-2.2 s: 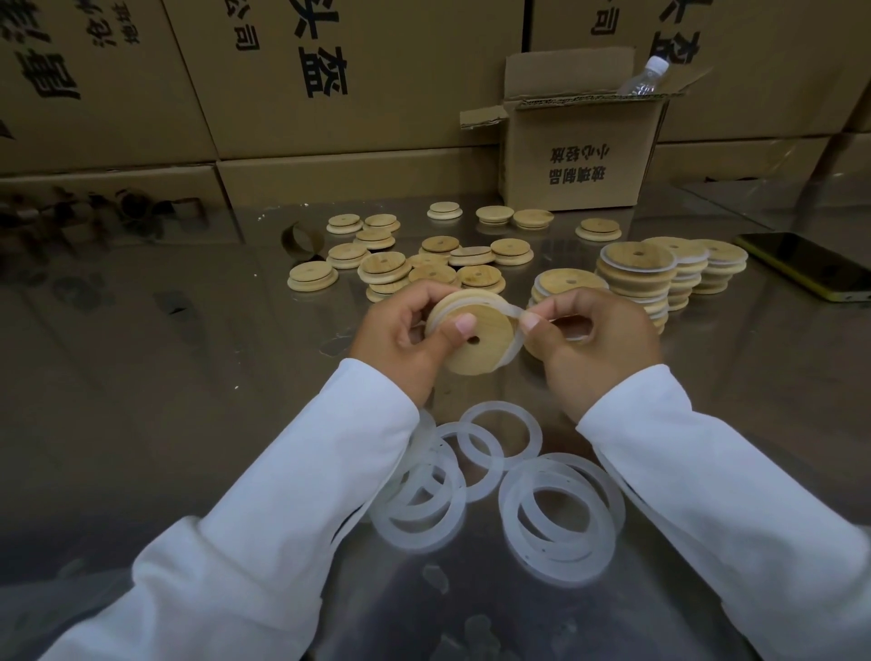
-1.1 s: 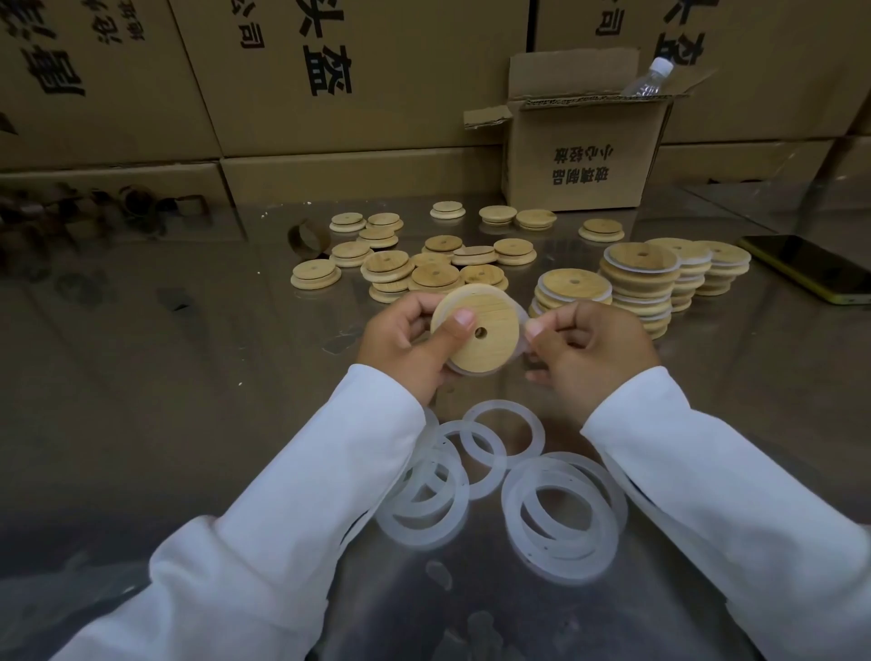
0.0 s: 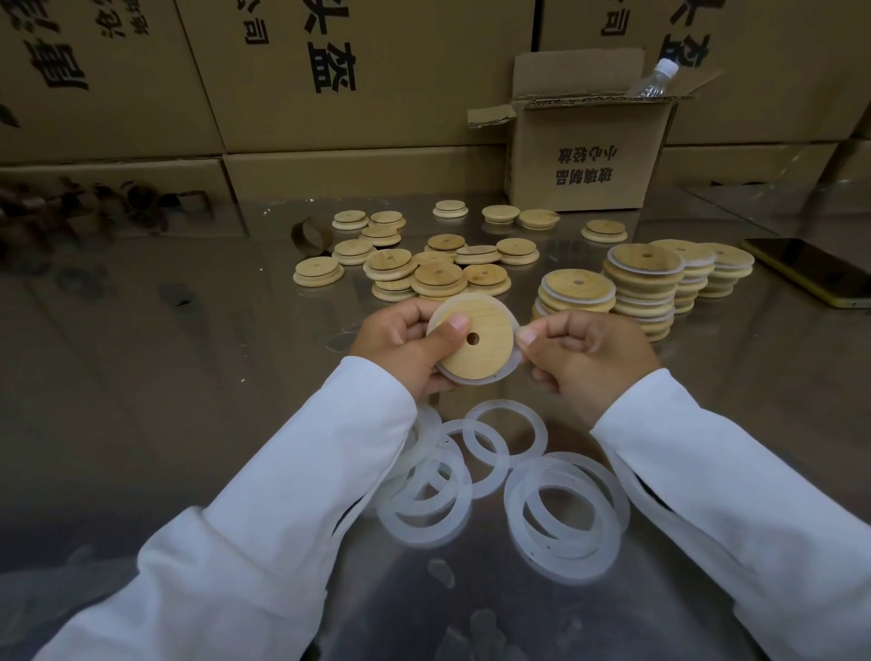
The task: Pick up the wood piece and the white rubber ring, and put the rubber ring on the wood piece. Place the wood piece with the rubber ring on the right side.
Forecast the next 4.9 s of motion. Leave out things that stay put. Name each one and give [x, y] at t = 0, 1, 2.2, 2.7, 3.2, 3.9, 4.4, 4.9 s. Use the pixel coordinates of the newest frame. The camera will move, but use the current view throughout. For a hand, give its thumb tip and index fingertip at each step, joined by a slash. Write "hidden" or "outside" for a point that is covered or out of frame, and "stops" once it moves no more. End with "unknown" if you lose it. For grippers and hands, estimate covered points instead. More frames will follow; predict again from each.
round wooden lid with hole: [471, 337] [481, 341] [576, 270] stops
white rubber ring: [478, 341] [481, 345] [576, 271] stops
round wooden lid with hole: [438, 277] [438, 277] [444, 277] [475, 266] [490, 334] [447, 329] [443, 330] [459, 345]
white rubber ring: [505, 433] [505, 433] [505, 433] [505, 433] [505, 433] [509, 438] [525, 384] [539, 337]
left hand: [464, 318]/[469, 315] [477, 320]/[480, 312] [450, 264]/[431, 243] [496, 286]/[484, 218] [493, 311]/[473, 296] [431, 309]/[430, 322] [426, 312]/[428, 325] [447, 322]/[460, 324]
right hand: [514, 330]/[511, 339] [496, 333]/[499, 331] [569, 292]/[571, 285] [551, 279]/[553, 294] [496, 331]/[495, 339] [496, 402]/[505, 406] [516, 346]/[513, 359] [522, 311]/[522, 303]

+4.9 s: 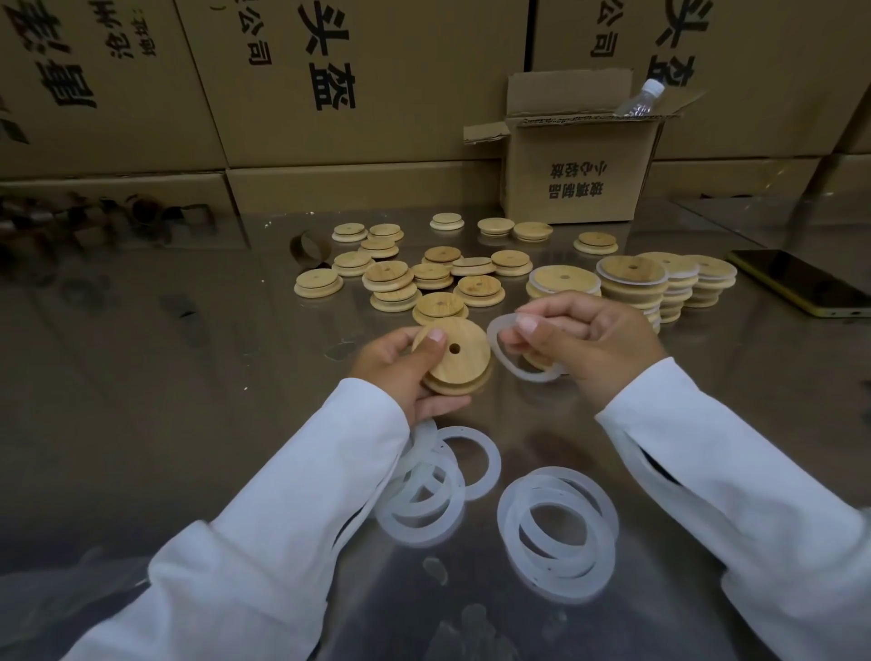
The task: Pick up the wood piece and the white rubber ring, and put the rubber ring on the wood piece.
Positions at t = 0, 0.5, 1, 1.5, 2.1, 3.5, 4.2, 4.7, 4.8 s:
round wooden lid with hole: [453, 354] [502, 380] [486, 366] [484, 361] [474, 339] [471, 379] [467, 354] stops
white rubber ring: [527, 346] [505, 378] [480, 365] [483, 357] [475, 338] [476, 379] [468, 353] [479, 362] [480, 356]
left hand: [442, 332]/[454, 334] [488, 332]/[504, 343] [475, 336]/[496, 324] [473, 336]/[484, 323] [456, 315]/[468, 306] [474, 340]/[485, 342] [462, 330]/[467, 320] [476, 345]/[471, 338] [472, 342]/[469, 330]
right hand: [512, 322]/[511, 314] [491, 331]/[490, 328] [498, 330]/[500, 324] [508, 325]/[508, 328] [507, 316]/[503, 321] [496, 341]/[500, 350] [491, 329]/[503, 335] [509, 328]/[507, 333] [512, 325]/[511, 332]

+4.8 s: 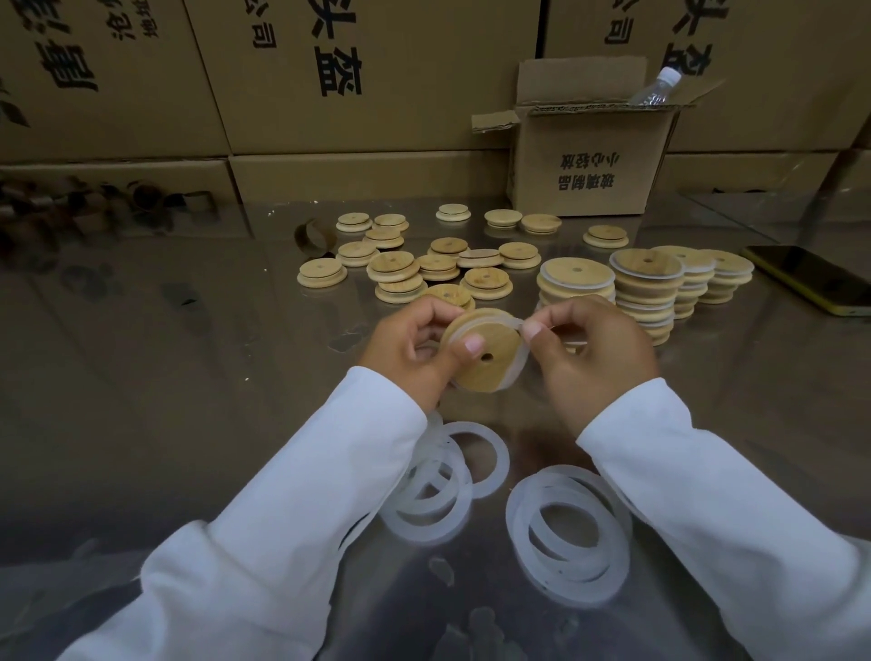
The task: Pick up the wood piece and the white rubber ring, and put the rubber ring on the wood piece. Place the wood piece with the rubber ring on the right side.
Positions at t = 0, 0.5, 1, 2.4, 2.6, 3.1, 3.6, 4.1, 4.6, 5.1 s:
round wooden lid with hole: [483, 350] [478, 347] [476, 334] [471, 327] [464, 330] [516, 360] [499, 359] stops
white rubber ring: [490, 350] [482, 348] [481, 335] [474, 327] [467, 332] [516, 364] [497, 356] stops
round wooden lid with hole: [446, 296] [446, 296] [446, 296] [446, 296] [446, 296] [446, 296] [446, 296] [469, 294] [528, 324] [445, 315]
left hand: [482, 335]/[480, 323] [471, 329]/[469, 322] [463, 319]/[464, 309] [453, 315]/[451, 308] [447, 316]/[447, 316] [450, 312]/[444, 301] [431, 292]/[423, 277] [466, 298]/[450, 273] [523, 367]/[522, 274] [444, 306]/[453, 308]
right hand: [524, 318]/[523, 325] [510, 322]/[515, 329] [519, 313]/[514, 322] [508, 329]/[511, 338] [512, 322]/[513, 322] [514, 341]/[529, 343] [518, 354]/[545, 342] [512, 343]/[530, 329] [510, 330]/[503, 332] [488, 344]/[485, 355]

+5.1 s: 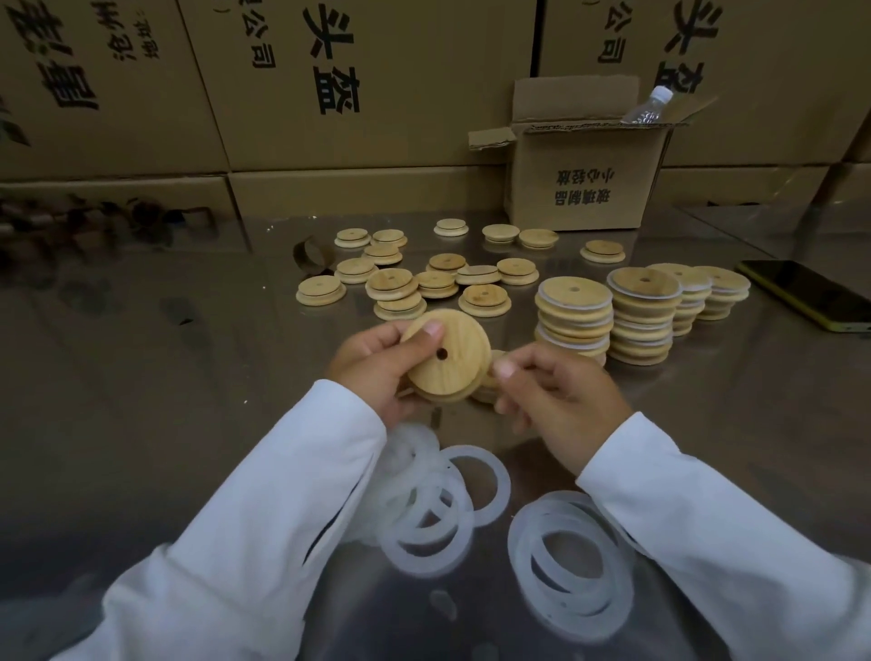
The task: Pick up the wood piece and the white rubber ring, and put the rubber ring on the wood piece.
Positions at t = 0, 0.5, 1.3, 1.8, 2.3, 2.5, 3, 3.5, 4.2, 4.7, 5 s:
round wooden lid with hole: [445, 354] [432, 357] [487, 385] [487, 383] [481, 376] [477, 365] [478, 366] [477, 359] [475, 379] [476, 380] [479, 386]
white rubber ring: [470, 487] [482, 471] [489, 378] [488, 375] [484, 369] [479, 357] [482, 357] [480, 352] [481, 378] stops
left hand: [443, 330]/[452, 331] [433, 327]/[443, 324] [479, 350]/[496, 348] [480, 348]/[502, 338] [471, 339]/[489, 329] [464, 332]/[481, 326] [475, 356]/[476, 328] [468, 344]/[466, 333] [483, 364]/[485, 343] [478, 359]/[476, 346] [477, 367]/[478, 349]
right hand: [487, 368]/[485, 379] [476, 425]/[483, 431] [509, 345]/[518, 328] [506, 346]/[512, 352] [503, 345]/[509, 342] [508, 341]/[514, 336] [517, 343]/[518, 344] [512, 342]/[520, 337] [512, 349]/[516, 360] [506, 351]/[512, 357] [506, 358]/[512, 369]

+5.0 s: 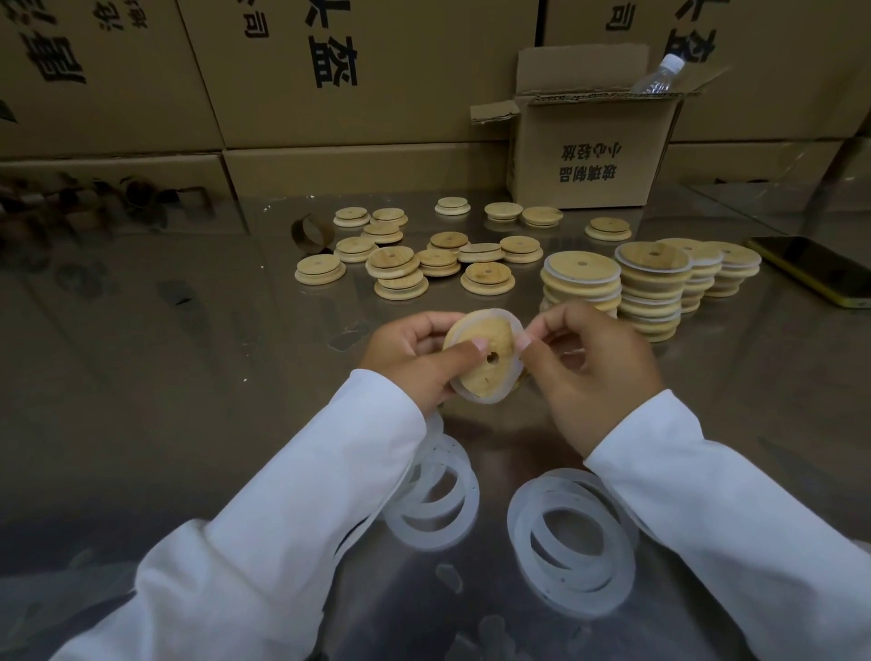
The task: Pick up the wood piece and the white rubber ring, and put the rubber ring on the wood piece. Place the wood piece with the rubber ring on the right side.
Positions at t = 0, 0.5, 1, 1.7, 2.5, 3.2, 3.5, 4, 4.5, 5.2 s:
round wooden lid with hole: [486, 356] [480, 344] [489, 360] [482, 354] [485, 336] [491, 362] [475, 352] [476, 357] [482, 313] [507, 326]
white rubber ring: [486, 356] [485, 346] [490, 360] [487, 355] [489, 337] [496, 364] [479, 355] [480, 359] [481, 317] [505, 335]
left hand: [482, 342]/[483, 323] [477, 332]/[478, 312] [489, 352]/[488, 332] [480, 336]/[480, 325] [472, 323]/[473, 312] [488, 339]/[494, 327] [475, 330]/[475, 315] [474, 334]/[478, 321] [471, 287]/[472, 284] [416, 248]/[392, 242]
right hand: [511, 332]/[518, 343] [519, 319]/[526, 333] [515, 329]/[515, 336] [513, 330]/[516, 336] [522, 317]/[523, 323] [522, 320]/[524, 332] [512, 332]/[509, 338] [509, 334]/[511, 346] [556, 315]/[547, 300] [522, 339]/[518, 319]

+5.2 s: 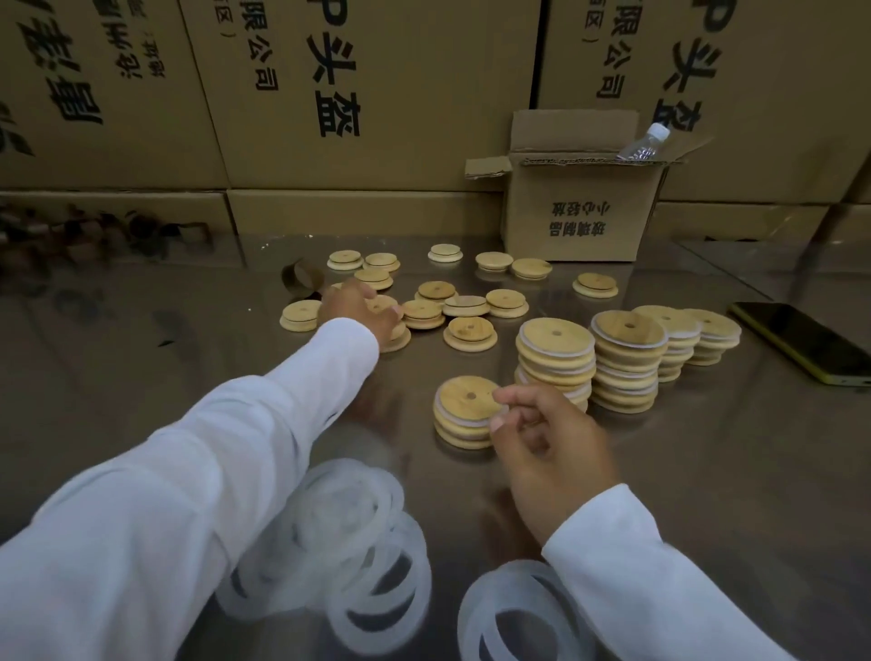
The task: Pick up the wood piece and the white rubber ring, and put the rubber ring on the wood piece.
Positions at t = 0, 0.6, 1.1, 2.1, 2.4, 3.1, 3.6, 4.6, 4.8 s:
round wooden lid with hole: [378, 309] [379, 287] [477, 418] [429, 420] [435, 434] [457, 449] [454, 430] [449, 444] [443, 448]
white rubber ring: [524, 634] [524, 634] [524, 634] [533, 648] [457, 491] [470, 427] [466, 411] [461, 429] [455, 432]
left hand: [398, 303]/[376, 295] [403, 294]/[365, 263] [501, 474]/[482, 343] [417, 380]/[432, 391] [440, 400]/[448, 407] [448, 409]/[471, 406] [434, 392]/[464, 381] [461, 424]/[455, 394] [456, 418]/[459, 408]
right hand: [490, 413]/[484, 394] [478, 423]/[475, 405] [494, 390]/[478, 389] [458, 628]/[452, 609] [458, 500]/[471, 484] [478, 406]/[480, 417] [486, 395]/[487, 403] [480, 410]/[484, 418] [470, 417]/[476, 419]

